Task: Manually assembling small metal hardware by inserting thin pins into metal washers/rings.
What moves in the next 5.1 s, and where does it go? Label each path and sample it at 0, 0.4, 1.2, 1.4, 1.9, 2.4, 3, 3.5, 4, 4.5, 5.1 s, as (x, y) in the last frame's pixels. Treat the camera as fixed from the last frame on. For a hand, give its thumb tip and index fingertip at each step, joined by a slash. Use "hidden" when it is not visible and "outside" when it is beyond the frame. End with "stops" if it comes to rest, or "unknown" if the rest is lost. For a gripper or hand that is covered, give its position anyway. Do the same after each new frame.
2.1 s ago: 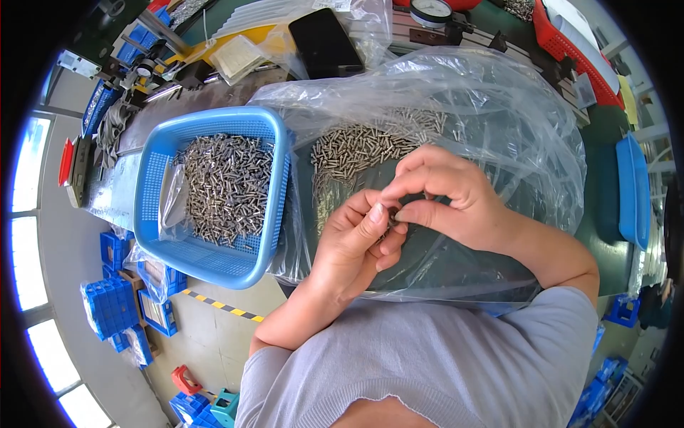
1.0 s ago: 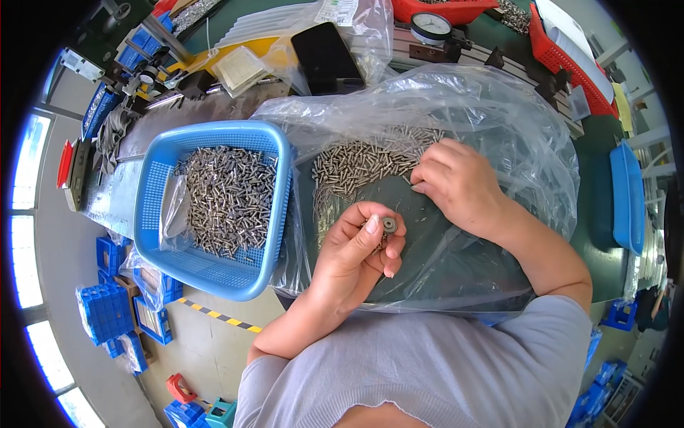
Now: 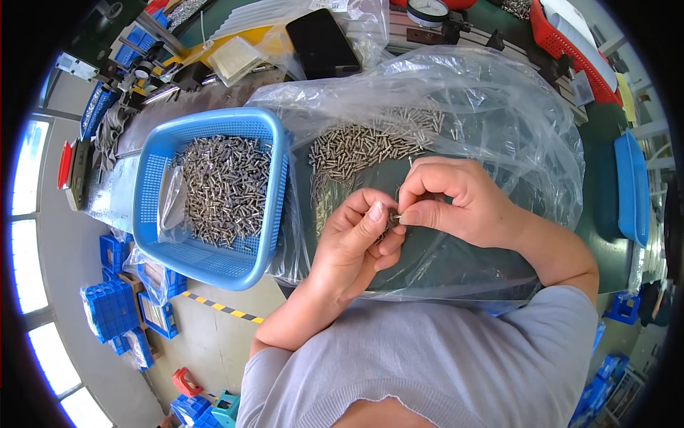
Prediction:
round metal ring: (391, 218) (393, 224) (392, 210) (390, 208) (391, 208) (389, 209) (390, 209) (378, 210) (392, 208) stops
handful of metal pins: (382, 235) (384, 240) (383, 231) (383, 230) (384, 228) (381, 230) (384, 228) (375, 223) (385, 235) (381, 229) (382, 229)
thin metal pin: hidden hidden hidden (406, 170) (406, 170) (403, 172) (396, 206) hidden hidden hidden hidden
thin metal pin: hidden hidden hidden hidden (392, 167) (392, 167) hidden hidden hidden hidden (398, 205)
left hand: (375, 201)/(392, 203) (377, 208)/(395, 212) (378, 203)/(394, 200) (378, 202)/(394, 200) (376, 204)/(392, 199) (376, 204)/(388, 202) (375, 203)/(392, 198) (360, 198)/(380, 197) (378, 203)/(395, 204) (374, 203)/(393, 195) (370, 200)/(391, 195)
right hand: (407, 217)/(414, 208) (401, 230)/(405, 208) (420, 168)/(420, 157) (423, 173)/(422, 161) (415, 177)/(413, 163) (409, 176)/(411, 166) (405, 203)/(407, 195) (399, 224)/(387, 200) (403, 213)/(402, 199) (411, 170)/(405, 164) (406, 200)/(409, 198)

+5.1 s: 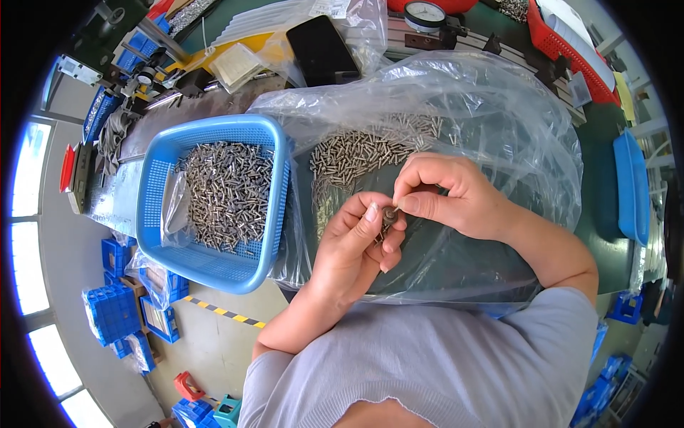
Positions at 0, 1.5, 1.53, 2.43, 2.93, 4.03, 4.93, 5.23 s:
round metal ring: (390, 215) (391, 212) (392, 212) (391, 216) (392, 223) (275, 199) hidden hidden
handful of metal pins: (382, 233) (381, 231) (382, 230) (381, 235) hidden (285, 225) hidden hidden
left hand: (370, 205)/(390, 199) (375, 207)/(391, 200) (375, 208)/(390, 201) (374, 207)/(392, 204) (381, 211)/(398, 212) (238, 197)/(281, 188) (407, 245)/(402, 223) (414, 249)/(408, 232)
right hand: (404, 204)/(408, 202) (444, 167)/(440, 158) (447, 165)/(443, 157) (415, 205)/(423, 199) (397, 222)/(404, 208) (408, 189)/(412, 182) (414, 174)/(418, 170) (429, 171)/(427, 168)

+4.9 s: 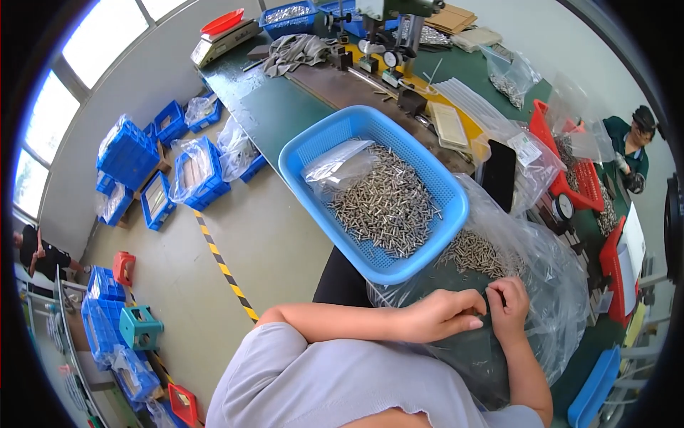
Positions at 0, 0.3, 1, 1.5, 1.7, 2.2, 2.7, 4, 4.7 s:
left hand: (475, 325)/(479, 311) (477, 330)/(477, 319) (474, 328)/(470, 322) (446, 305)/(448, 290) (448, 303)/(449, 286) (456, 302)/(456, 288) (507, 258)/(503, 251) (501, 237)/(499, 238) (499, 252)/(499, 265)
right hand: (491, 289)/(496, 289) (497, 293)/(499, 291) (497, 290)/(500, 286) (483, 286)/(489, 282) (486, 286)/(494, 278) (488, 282)/(496, 274) (503, 275)/(509, 267) (510, 298)/(509, 288) (511, 274)/(511, 270)

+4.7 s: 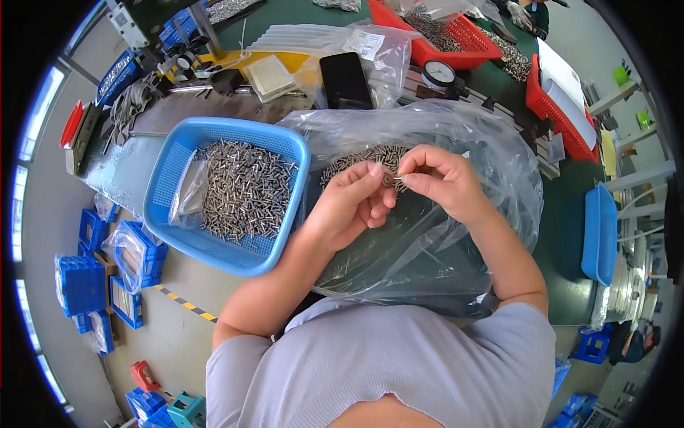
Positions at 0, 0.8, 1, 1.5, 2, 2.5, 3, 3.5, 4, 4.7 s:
round metal ring: (388, 180) (388, 186) (386, 183) (378, 175) (379, 179) (389, 188) (384, 194) (364, 181) (346, 170) (374, 186)
thin metal pin: hidden hidden hidden hidden (404, 208) (395, 189) hidden hidden hidden hidden
left hand: (376, 165)/(386, 178) (378, 169)/(387, 181) (383, 177)/(386, 190) (364, 161)/(374, 174) (366, 166)/(375, 175) (378, 176)/(386, 183) (376, 176)/(382, 193) (348, 166)/(365, 162) (336, 157)/(352, 164) (363, 176)/(375, 178)
right hand: (406, 179)/(404, 174) (400, 187)/(401, 180) (397, 193)/(395, 179) (412, 173)/(410, 165) (413, 207)/(414, 200) (406, 189)/(411, 184) (393, 198)/(395, 184) (370, 193)/(376, 185) (381, 183)/(386, 176) (404, 176)/(403, 167)

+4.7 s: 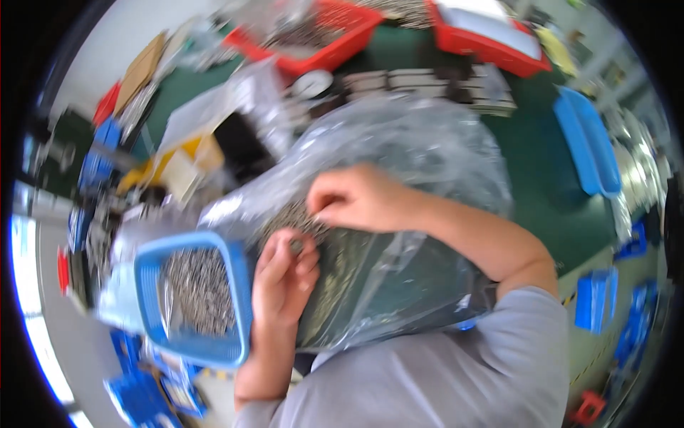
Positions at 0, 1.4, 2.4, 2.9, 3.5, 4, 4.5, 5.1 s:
round metal ring: (296, 246) (306, 242) (299, 239) (306, 247) (305, 255) (278, 236) (295, 241) (290, 238)
handful of metal pins: hidden hidden hidden hidden hidden (279, 248) (294, 254) (289, 254)
left hand: (279, 244)/(295, 236) (287, 235)/(309, 241) (285, 240)/(296, 236) (287, 240)/(307, 238) (286, 242)/(306, 246) (260, 232)/(281, 226) (273, 235)/(293, 229) (271, 231)/(290, 224)
right hand: (323, 216)/(319, 208) (316, 248)/(315, 235) (326, 228)/(324, 222) (310, 234)/(308, 235) (314, 250)/(308, 242) (321, 232)/(321, 227) (326, 232)/(324, 227) (329, 236)/(328, 229)

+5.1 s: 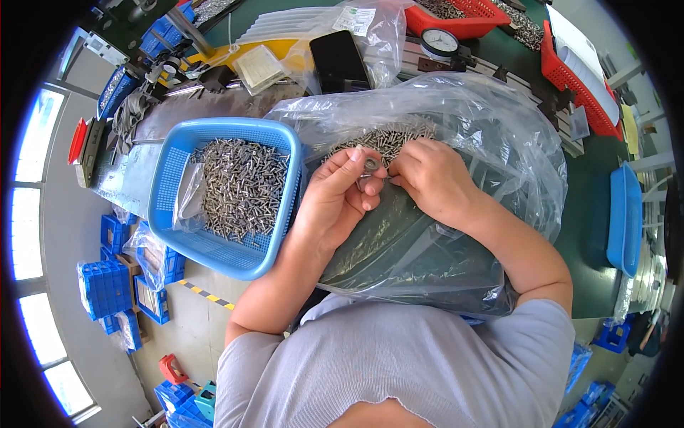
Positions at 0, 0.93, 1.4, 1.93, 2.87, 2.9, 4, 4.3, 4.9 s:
round metal ring: (371, 165) (383, 177) (385, 170) (388, 162) (385, 172) (385, 173) (383, 167) (355, 149) (381, 167)
handful of metal pins: (362, 180) (372, 190) (374, 188) (377, 186) (373, 189) (373, 190) (373, 190) (350, 169) (368, 188)
left hand: (355, 149)/(375, 151) (370, 158)/(381, 169) (376, 164)/(384, 180) (374, 158)/(386, 165) (370, 159)/(385, 163) (372, 160)/(387, 164) (371, 158)/(385, 170) (340, 144)/(356, 144) (366, 159)/(381, 162)
right hand: (399, 182)/(403, 174) (394, 168)/(392, 168) (391, 184)/(396, 171) (398, 167)/(403, 160) (401, 163)/(403, 162) (400, 164)/(402, 164) (392, 172)/(396, 162) (395, 171)/(392, 165) (402, 160)/(407, 160)

